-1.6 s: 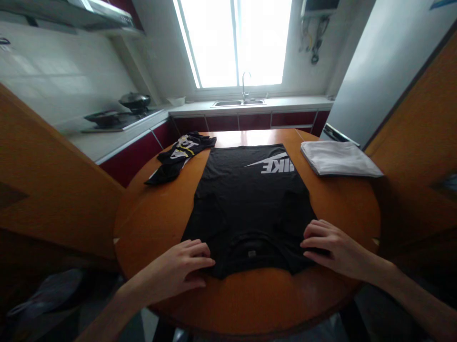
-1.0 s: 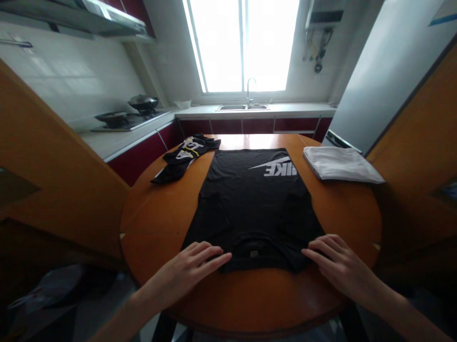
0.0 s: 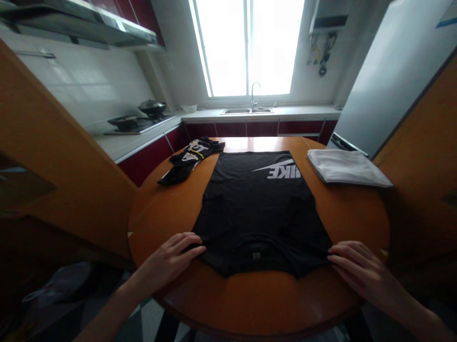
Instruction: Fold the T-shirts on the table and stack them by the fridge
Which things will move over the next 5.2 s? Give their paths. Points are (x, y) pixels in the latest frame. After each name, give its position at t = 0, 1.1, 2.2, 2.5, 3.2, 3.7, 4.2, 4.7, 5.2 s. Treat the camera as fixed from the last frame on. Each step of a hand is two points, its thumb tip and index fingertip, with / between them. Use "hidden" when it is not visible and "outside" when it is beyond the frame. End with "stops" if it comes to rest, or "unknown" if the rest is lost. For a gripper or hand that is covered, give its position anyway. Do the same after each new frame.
black Nike T-shirt: (258, 199) (255, 197) (254, 191) stops
left hand: (191, 252)/(206, 250) (205, 200)/(204, 200) (212, 188)/(210, 187) (219, 199)/(223, 197) (191, 218)/(188, 222) (191, 203)/(194, 205) (236, 199)/(234, 191) (239, 197)/(236, 187) (246, 208)/(244, 194)
right hand: (338, 263)/(329, 261) (303, 191)/(305, 193) (294, 181)/(294, 182) (292, 187)/(282, 185) (323, 197)/(319, 195) (308, 200)/(306, 197) (273, 197)/(275, 187) (275, 192)/(276, 182) (271, 198)/(272, 188)

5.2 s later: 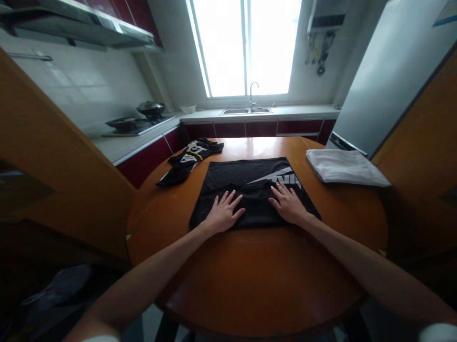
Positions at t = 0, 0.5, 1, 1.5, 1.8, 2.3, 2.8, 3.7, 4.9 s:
black Nike T-shirt: (251, 192) (251, 192) (251, 192) (251, 192) (251, 192) (251, 192) (251, 192) (252, 192) (250, 218)
right hand: (270, 199)/(270, 188) (275, 195)/(276, 186) (259, 213)/(255, 198) (278, 194)/(280, 185) (278, 194)/(280, 185) (280, 192)/(283, 184) (288, 186)/(288, 178) (317, 221)/(309, 217) (292, 185)/(292, 186)

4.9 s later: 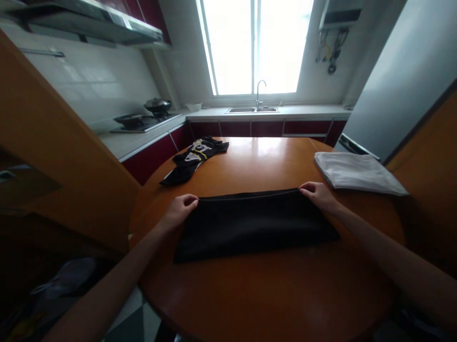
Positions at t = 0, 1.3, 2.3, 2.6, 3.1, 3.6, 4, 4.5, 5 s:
black Nike T-shirt: (254, 222) (254, 218) (254, 218) (255, 218) (256, 207) (254, 201) stops
left hand: (201, 200)/(199, 200) (257, 210)/(255, 197) (219, 196)/(218, 191) (207, 201)/(201, 200) (211, 189)/(207, 186) (217, 179)/(214, 173) (251, 204)/(248, 191) (249, 202)/(247, 190) (248, 200)/(247, 189)
right hand: (300, 189)/(300, 190) (260, 205)/(262, 191) (293, 187)/(295, 183) (297, 188)/(297, 189) (299, 182)/(300, 179) (297, 175)/(298, 171) (257, 205)/(259, 192) (276, 187)/(282, 175) (283, 185)/(290, 175)

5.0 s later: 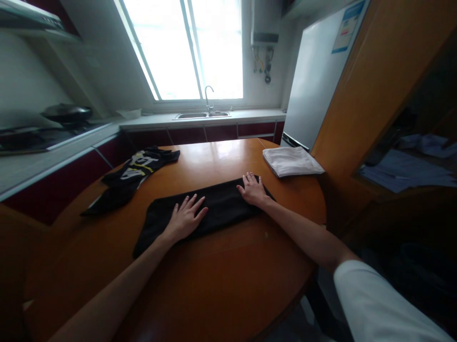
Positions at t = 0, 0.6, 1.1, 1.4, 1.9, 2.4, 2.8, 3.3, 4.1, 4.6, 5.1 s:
black Nike T-shirt: (215, 206) (215, 206) (215, 206) (211, 210) (214, 209) (226, 204) (231, 205) (232, 202) (245, 196) stops
left hand: (205, 209)/(203, 198) (154, 218)/(141, 223) (161, 224)/(145, 226) (161, 222)/(148, 223) (164, 208)/(156, 189) (206, 215)/(202, 192) (210, 220)/(208, 193) (204, 212)/(211, 206) (224, 229)/(234, 217) (225, 227)/(229, 211) (222, 225)/(231, 217)
right hand: (237, 186)/(244, 176) (239, 185)/(240, 177) (236, 187)/(236, 183) (235, 186)/(235, 183) (228, 190)/(226, 193) (205, 209)/(210, 215) (208, 201)/(215, 204) (234, 184)/(233, 187) (259, 179)/(258, 179) (258, 183)/(259, 182) (258, 184)/(259, 183)

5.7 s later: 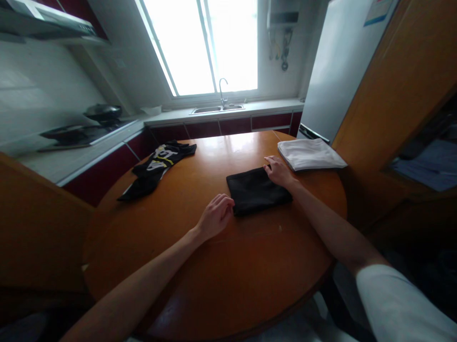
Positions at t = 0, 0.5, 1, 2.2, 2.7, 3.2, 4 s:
left hand: (229, 208)/(235, 208) (237, 221)/(246, 213) (237, 221)/(247, 207) (236, 192)/(244, 186) (248, 189)/(241, 178) (257, 206)/(253, 189) (263, 215)/(267, 198)
right hand: (264, 166)/(265, 158) (258, 175)/(260, 166) (258, 176)/(261, 167) (258, 176)/(261, 167) (257, 176)/(261, 168) (258, 175)/(261, 166) (269, 179)/(278, 180)

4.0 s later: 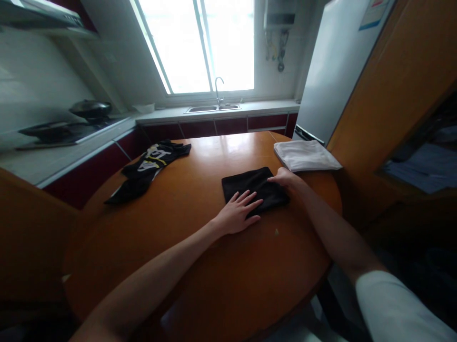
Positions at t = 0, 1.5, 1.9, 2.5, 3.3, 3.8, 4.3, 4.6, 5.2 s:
black Nike T-shirt: (255, 190) (302, 136) (305, 139) (309, 144) (305, 140) (307, 150) stops
left hand: (260, 218)/(263, 201) (252, 201)/(257, 193) stops
right hand: (266, 181)/(275, 182) (312, 118)/(311, 119) unknown

